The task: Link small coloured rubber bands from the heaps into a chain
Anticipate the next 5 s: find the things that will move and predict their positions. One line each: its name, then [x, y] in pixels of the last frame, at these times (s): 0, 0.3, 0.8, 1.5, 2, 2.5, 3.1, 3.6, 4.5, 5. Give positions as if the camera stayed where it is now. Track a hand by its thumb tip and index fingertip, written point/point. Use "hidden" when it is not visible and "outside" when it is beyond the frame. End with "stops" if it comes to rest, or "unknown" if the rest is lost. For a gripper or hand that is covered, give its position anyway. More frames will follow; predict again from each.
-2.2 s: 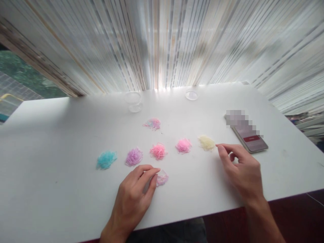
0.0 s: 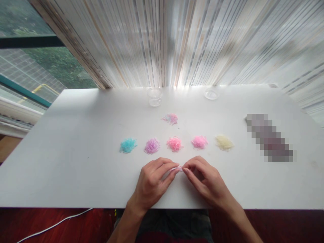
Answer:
small pink and purple rubber band chain: [180, 169] [178, 168] [179, 168] [174, 168] stops
left hand: [176, 170]/[179, 166] [173, 170]/[177, 166] [174, 169]/[177, 167] [150, 155]/[152, 153] [144, 150]/[146, 146] [144, 150]/[145, 143] [164, 165]/[167, 163] [167, 170]/[172, 168] [162, 167]/[165, 165] [145, 146]/[147, 145]
right hand: [186, 168]/[184, 171] [183, 169]/[180, 164] [184, 168]/[183, 166] [185, 168]/[181, 166] [184, 168]/[180, 167] [184, 168]/[180, 166] [184, 168]/[180, 168] [181, 175]/[178, 168] [184, 172]/[180, 169] [184, 171]/[179, 166]

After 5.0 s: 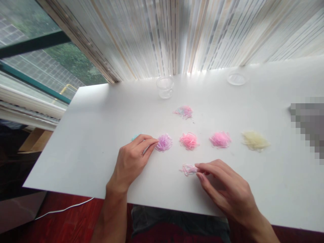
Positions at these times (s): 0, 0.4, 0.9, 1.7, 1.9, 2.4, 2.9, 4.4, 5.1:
left hand: [155, 144]/[158, 142] [152, 141]/[156, 137] [184, 174]/[187, 165] [178, 169]/[181, 169] [176, 169]/[180, 169] [186, 175]/[190, 174] [185, 173]/[187, 171] [183, 174]/[186, 168] [180, 173]/[184, 173]
right hand: [202, 174]/[195, 169] [202, 174]/[196, 169] [208, 168]/[203, 163] [198, 169]/[194, 169] [198, 171]/[194, 167] [200, 175]/[195, 172] [217, 172]/[214, 170] [203, 174]/[195, 169] [197, 178]/[192, 169]

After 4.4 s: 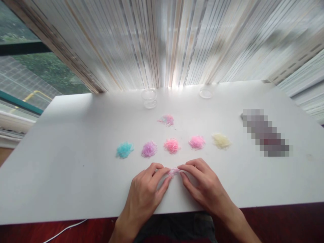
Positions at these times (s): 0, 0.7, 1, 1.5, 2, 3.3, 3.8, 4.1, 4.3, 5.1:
left hand: [167, 175]/[170, 170] [164, 175]/[168, 175] [167, 173]/[170, 171] [165, 169]/[168, 167] [166, 168]/[168, 167] [166, 169]/[168, 168] [127, 157]/[128, 152] [162, 167]/[167, 162] [168, 167]/[173, 163] [166, 168]/[169, 161]
right hand: [184, 173]/[177, 169] [179, 177]/[174, 170] [179, 173]/[175, 172] [179, 168]/[176, 168] [181, 166]/[177, 167] [182, 166]/[178, 165] [181, 167]/[177, 166] [180, 169]/[177, 163] [182, 167]/[179, 166] [180, 146]/[179, 148]

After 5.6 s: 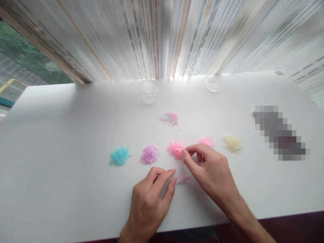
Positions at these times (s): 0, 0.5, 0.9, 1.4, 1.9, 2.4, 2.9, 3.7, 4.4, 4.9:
small pink and purple rubber band chain: [183, 180] [183, 180] [184, 181] [184, 181] [184, 181] [184, 181] [187, 184] [189, 184] [184, 183] [184, 183]
left hand: [171, 179]/[175, 171] [172, 179]/[175, 171] [177, 185]/[179, 177] [171, 168]/[174, 161] [173, 164]/[175, 157] [178, 186]/[180, 182] [179, 189]/[184, 184] [180, 186]/[185, 183] [147, 175]/[149, 172] [139, 162]/[142, 159]
right hand: [185, 152]/[183, 155] [196, 166]/[194, 168] [196, 181]/[189, 177] [196, 181]/[190, 178] [196, 181]/[191, 179] [194, 181]/[189, 180] [195, 185]/[189, 184] [199, 185]/[196, 187] [198, 183]/[194, 184] [197, 183]/[193, 184]

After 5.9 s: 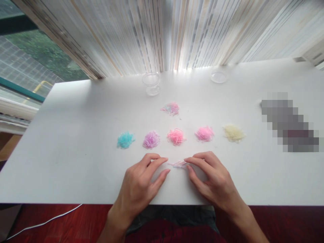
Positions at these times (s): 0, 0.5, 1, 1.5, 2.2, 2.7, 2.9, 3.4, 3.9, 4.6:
small pink and purple rubber band chain: [179, 165] [178, 164] [184, 164] [186, 164] [183, 163] [183, 162] [182, 163] [183, 164] [182, 165] [183, 168]
left hand: [164, 168]/[166, 160] [171, 164]/[172, 164] [178, 168]/[183, 167] [179, 166]/[181, 163] [172, 165]/[177, 162] [171, 164]/[176, 161] [171, 164]/[173, 157] [177, 167]/[180, 162] [178, 166]/[180, 163] [178, 170]/[181, 167]
right hand: [191, 166]/[185, 162] [188, 166]/[183, 164] [191, 167]/[187, 165] [197, 165]/[194, 164] [221, 129]/[219, 130] [227, 133]/[221, 130] [203, 158]/[197, 153] [188, 166]/[184, 166] [188, 168]/[183, 166] [191, 169]/[187, 170]

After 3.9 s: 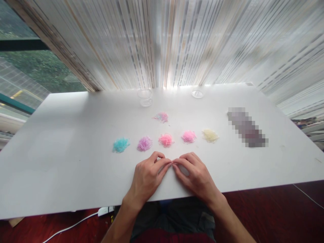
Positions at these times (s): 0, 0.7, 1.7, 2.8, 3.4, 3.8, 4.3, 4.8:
left hand: [168, 163]/[170, 162] [168, 166]/[171, 163] [168, 166]/[172, 164] [136, 146]/[138, 145] [134, 143]/[137, 139] [166, 166]/[169, 160] [166, 164]/[169, 164] [165, 167]/[170, 164]

